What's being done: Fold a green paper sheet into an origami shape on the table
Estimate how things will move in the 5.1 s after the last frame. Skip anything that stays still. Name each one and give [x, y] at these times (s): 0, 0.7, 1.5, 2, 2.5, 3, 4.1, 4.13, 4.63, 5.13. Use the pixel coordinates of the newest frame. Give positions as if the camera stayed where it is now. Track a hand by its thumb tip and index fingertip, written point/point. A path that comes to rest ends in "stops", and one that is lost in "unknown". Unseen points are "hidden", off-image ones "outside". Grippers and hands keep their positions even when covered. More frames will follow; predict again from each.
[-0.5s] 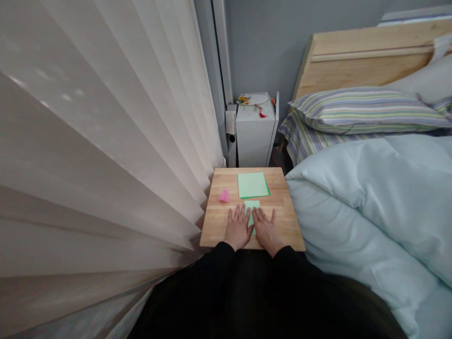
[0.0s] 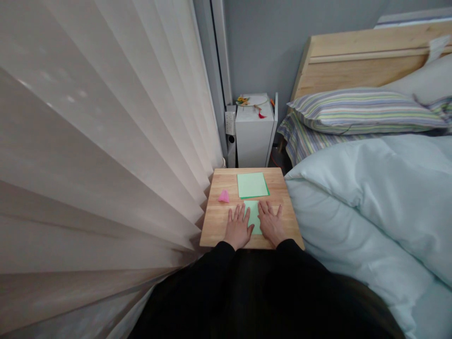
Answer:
left hand: [253, 225]/[250, 209] [256, 214]/[260, 209] [252, 211]/[261, 204] [251, 211]/[260, 203] [239, 219]/[239, 208] [249, 218]/[250, 214] [249, 218]/[251, 217] [249, 218]/[250, 217] [236, 215]/[237, 209] [252, 231]/[252, 220]
right hand: [261, 217]/[255, 205] [262, 222]/[251, 215] [268, 223]/[257, 218] [270, 241]/[262, 240] [261, 216]/[258, 215] [250, 218]/[252, 220] [256, 217]/[254, 219] [256, 218]/[255, 219] [269, 215]/[266, 216] [272, 216]/[269, 215]

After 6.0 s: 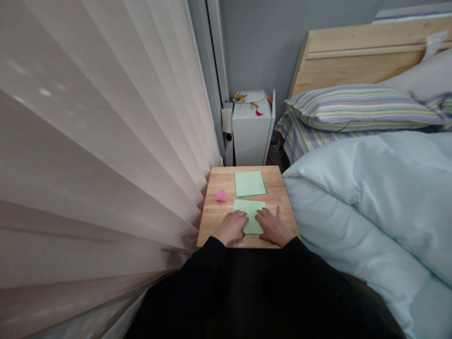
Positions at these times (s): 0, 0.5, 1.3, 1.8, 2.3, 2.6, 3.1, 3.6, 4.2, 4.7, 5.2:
light green origami paper sheet: [250, 217] [250, 212] [247, 210] [246, 217] [249, 210] [246, 203] [245, 205] [246, 209] [245, 211] [246, 208] [247, 215]
left hand: [242, 232]/[249, 224] [236, 221]/[241, 223] [237, 207]/[231, 193] [250, 204]/[243, 191] [246, 209]/[240, 195] [249, 203]/[236, 187] [248, 203]/[242, 189] [255, 216]/[250, 195] [254, 221]/[252, 197] [252, 217]/[240, 192] [242, 218]/[245, 211]
right hand: [262, 236]/[254, 220] [265, 226]/[260, 224] [257, 220]/[253, 217] [250, 213]/[248, 212] [255, 210]/[256, 212] [252, 208]/[254, 211] [250, 209]/[255, 214] [250, 214]/[243, 196] [250, 215]/[240, 207] [254, 210]/[248, 204] [254, 217]/[249, 213]

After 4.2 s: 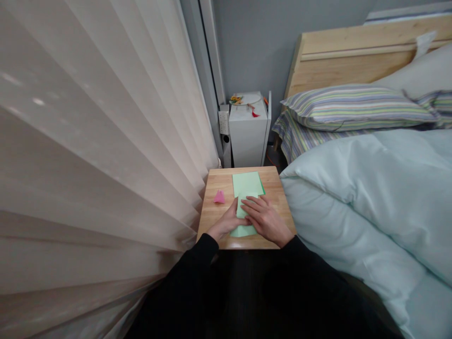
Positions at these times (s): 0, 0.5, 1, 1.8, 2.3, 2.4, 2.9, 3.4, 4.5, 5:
left hand: [252, 222]/[249, 198] [250, 218]/[238, 193] [241, 220]/[243, 213] [234, 202]/[226, 192] [244, 210]/[242, 204] [245, 211]/[243, 206] [242, 207]/[239, 204] [241, 203]/[237, 202] [248, 202]/[245, 195] [246, 200]/[245, 201]
right hand: [248, 217]/[238, 209] [251, 211]/[245, 205] [253, 218]/[248, 214] [256, 206]/[254, 210] [253, 207]/[251, 211] [253, 207]/[250, 210] [249, 206]/[248, 202] [253, 204]/[256, 191] [249, 206]/[251, 201] [253, 203]/[251, 207]

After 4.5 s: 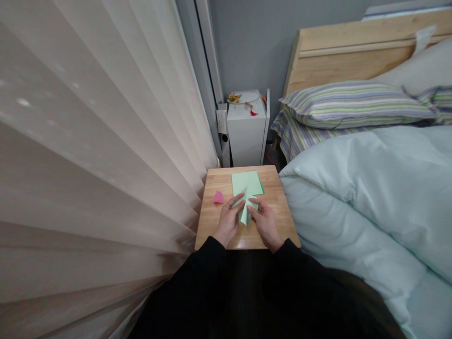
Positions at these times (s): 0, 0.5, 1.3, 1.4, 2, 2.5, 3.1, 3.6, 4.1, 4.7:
light green origami paper sheet: [246, 207] [246, 211] [247, 210] [247, 210] [247, 213] [250, 212] [253, 214] [251, 209] stops
left hand: [247, 202]/[244, 195] [245, 200]/[244, 201] [247, 203]/[248, 204] [248, 203]/[248, 204] [249, 205]/[249, 205] [253, 204]/[254, 202] [257, 209]/[256, 201] [250, 202]/[250, 203] stops
right hand: [248, 206]/[250, 201] [252, 203]/[251, 207] [250, 205]/[249, 208] [252, 204]/[249, 208] [251, 206]/[250, 210] [253, 204]/[250, 202] [253, 203]/[250, 199] [253, 200]/[258, 189] [255, 199]/[259, 194] [256, 198]/[259, 196]

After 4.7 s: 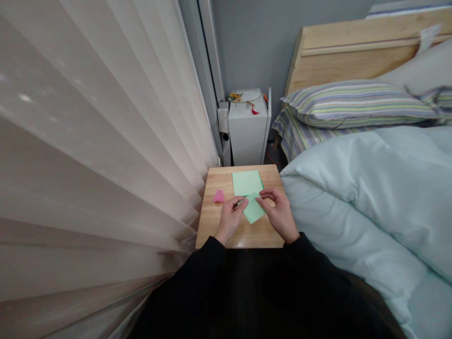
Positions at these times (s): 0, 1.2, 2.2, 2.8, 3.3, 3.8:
light green origami paper sheet: [253, 208] [261, 202] [258, 206] [260, 211] stops
left hand: [250, 200]/[250, 202] [256, 206]/[254, 208] [260, 212]/[258, 207] [257, 207]/[255, 207] [255, 204]/[252, 212] [257, 206]/[254, 213]
right hand: [257, 198]/[261, 195] [261, 194]/[266, 193] [255, 204]/[259, 206] [257, 201]/[260, 203] stops

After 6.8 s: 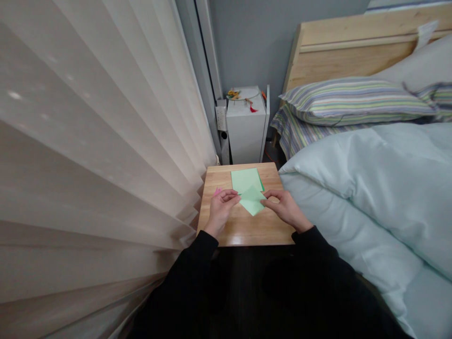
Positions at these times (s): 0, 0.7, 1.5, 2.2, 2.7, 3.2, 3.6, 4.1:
light green origami paper sheet: [252, 201] [253, 216] [249, 206] stops
left hand: [243, 198]/[237, 194] [254, 208]/[255, 209] [247, 201]/[250, 199] [245, 196]/[249, 200] [249, 201]/[248, 199] stops
right hand: [262, 200]/[263, 204] [252, 206]/[255, 209] [250, 203]/[250, 201] [251, 202]/[250, 204] [251, 203]/[249, 204] stops

